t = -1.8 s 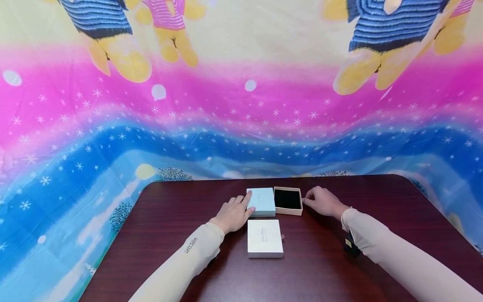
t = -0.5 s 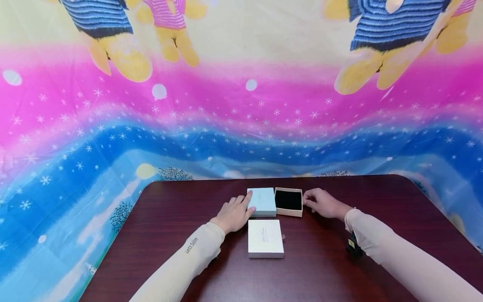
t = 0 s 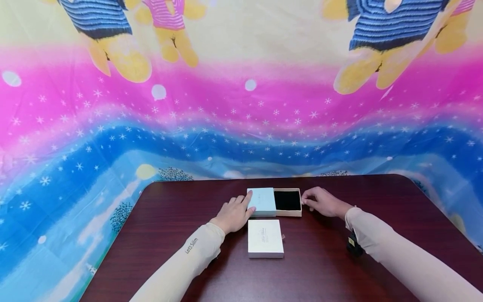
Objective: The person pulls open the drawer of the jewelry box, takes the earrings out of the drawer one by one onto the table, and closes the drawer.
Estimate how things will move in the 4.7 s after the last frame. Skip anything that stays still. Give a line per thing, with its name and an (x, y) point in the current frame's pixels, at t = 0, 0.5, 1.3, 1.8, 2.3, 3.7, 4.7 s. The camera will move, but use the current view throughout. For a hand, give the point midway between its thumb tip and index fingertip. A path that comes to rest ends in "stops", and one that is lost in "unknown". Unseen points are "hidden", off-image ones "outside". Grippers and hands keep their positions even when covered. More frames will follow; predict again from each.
right hand: (307, 204) (303, 203) (303, 204) (302, 203) (301, 203) (298, 203) (295, 203)

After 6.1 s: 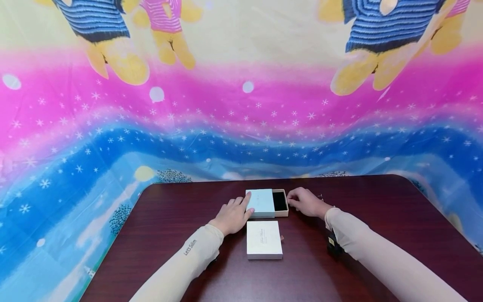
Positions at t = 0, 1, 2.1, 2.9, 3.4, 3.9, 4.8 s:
right hand: (291, 204) (287, 204) (283, 204) (278, 204) stops

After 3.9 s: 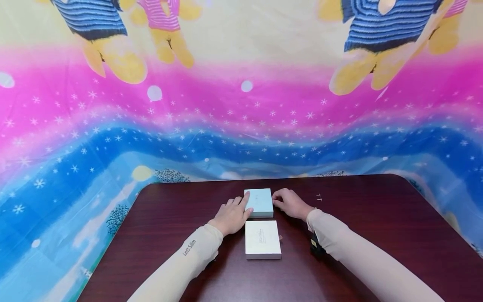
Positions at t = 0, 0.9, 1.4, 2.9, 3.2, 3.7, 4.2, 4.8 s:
right hand: (275, 204) (275, 204) (274, 204) (278, 201) (279, 200) (282, 199) (284, 201) (284, 207)

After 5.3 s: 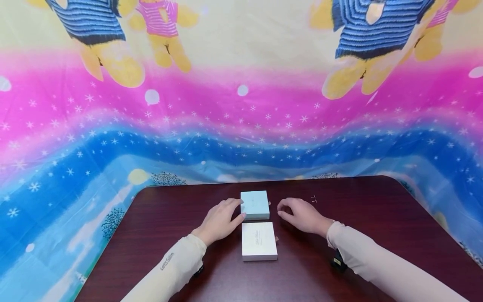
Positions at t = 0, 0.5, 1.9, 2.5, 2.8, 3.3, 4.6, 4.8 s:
left hand: (246, 209) (250, 214) (258, 240) (254, 240) stops
right hand: (280, 213) (284, 220) (281, 238) (281, 238) (280, 238) (279, 237) stops

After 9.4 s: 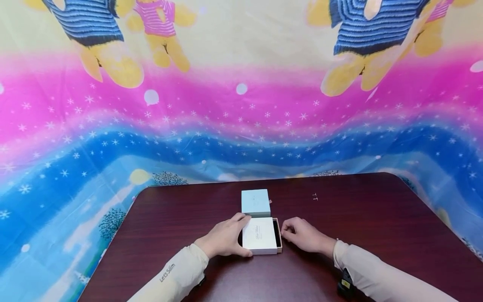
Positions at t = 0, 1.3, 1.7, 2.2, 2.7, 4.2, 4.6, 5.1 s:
black-lined drawer of the white jewelry box: (278, 235) (279, 235) (280, 234) (281, 234) (282, 235) (285, 234) stops
right hand: (285, 236) (288, 236) (289, 235) (292, 236) (294, 236) (299, 235) (301, 235) (305, 234)

